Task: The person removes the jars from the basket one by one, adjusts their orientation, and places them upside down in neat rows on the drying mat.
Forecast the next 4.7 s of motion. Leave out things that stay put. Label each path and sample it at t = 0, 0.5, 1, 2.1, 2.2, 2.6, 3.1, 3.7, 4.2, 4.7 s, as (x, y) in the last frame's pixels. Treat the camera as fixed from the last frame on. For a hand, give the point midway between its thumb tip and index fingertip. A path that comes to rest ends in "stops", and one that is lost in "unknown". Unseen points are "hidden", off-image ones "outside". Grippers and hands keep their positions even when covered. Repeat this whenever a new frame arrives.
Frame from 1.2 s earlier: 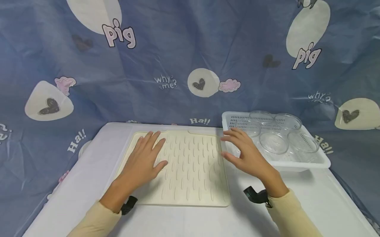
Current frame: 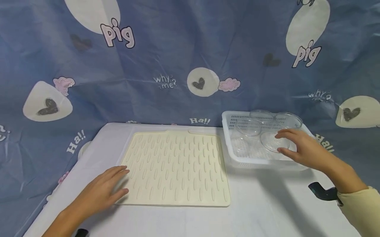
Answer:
clear plastic jar: (270, 145) (270, 145) (270, 145) (270, 144) (270, 144) (269, 143) (274, 139) (285, 129) (277, 123) (267, 122)
left hand: (125, 179) (125, 183) (126, 188) (129, 192) stops
right hand: (273, 145) (273, 141) (267, 141) (265, 141) (264, 141) (263, 142) (270, 134) (287, 120) (276, 117) (267, 115)

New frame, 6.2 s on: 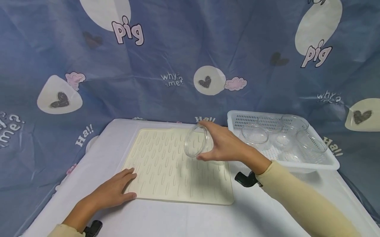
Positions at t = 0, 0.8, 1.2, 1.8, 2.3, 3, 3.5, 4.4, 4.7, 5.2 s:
clear plastic jar: (202, 143) (195, 148) (196, 148) (194, 147) (189, 152) (189, 158) (183, 160) (186, 168) (187, 168) (190, 169)
left hand: (133, 186) (134, 186) (134, 186) (138, 167) (170, 152) (178, 158) (169, 161) (172, 167) (174, 167) (177, 169)
right hand: (193, 140) (185, 146) (184, 146) (184, 145) (178, 150) (179, 156) (186, 162) (188, 169) stops

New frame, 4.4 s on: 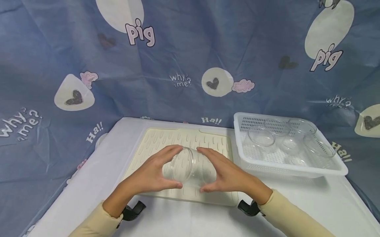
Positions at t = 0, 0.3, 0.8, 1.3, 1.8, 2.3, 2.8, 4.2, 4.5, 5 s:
clear plastic jar: (193, 167) (194, 167) (196, 168) (197, 166) (198, 166) (197, 161) (198, 163) (208, 158) (211, 151) (205, 148)
left hand: (179, 165) (181, 165) (184, 168) (181, 166) (178, 162) (175, 156) (175, 156) (143, 178) (136, 180) (139, 183)
right hand: (194, 168) (194, 169) (194, 169) (195, 167) (199, 166) (204, 159) (206, 160) (208, 154) (208, 147) (203, 143)

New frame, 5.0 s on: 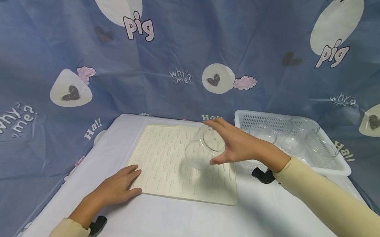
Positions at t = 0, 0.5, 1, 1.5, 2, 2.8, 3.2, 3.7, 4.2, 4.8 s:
clear plastic jar: (205, 147) (202, 141) (194, 137) (183, 127) (176, 121) (169, 121) (162, 123) (157, 126) stops
right hand: (202, 142) (198, 138) (190, 133) (180, 122) (174, 115) (168, 113) (162, 115) (156, 117) (156, 119) (157, 120)

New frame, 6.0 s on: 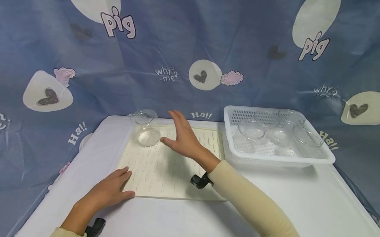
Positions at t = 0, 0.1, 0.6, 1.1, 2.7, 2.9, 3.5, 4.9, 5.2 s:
right hand: (162, 124) (165, 128) (203, 130) (243, 119) (241, 128) (240, 129) (240, 134) (245, 135) (246, 131)

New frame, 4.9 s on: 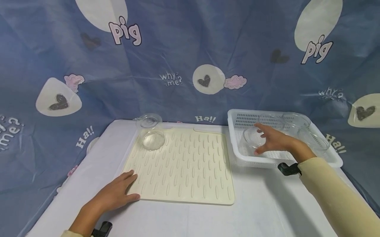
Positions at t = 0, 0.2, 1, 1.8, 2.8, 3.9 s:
clear plastic jar: (252, 142) (252, 139) (261, 131) (264, 125) (235, 122) (203, 139)
right hand: (249, 138) (250, 134) (264, 123) (266, 119) (233, 114) (199, 137)

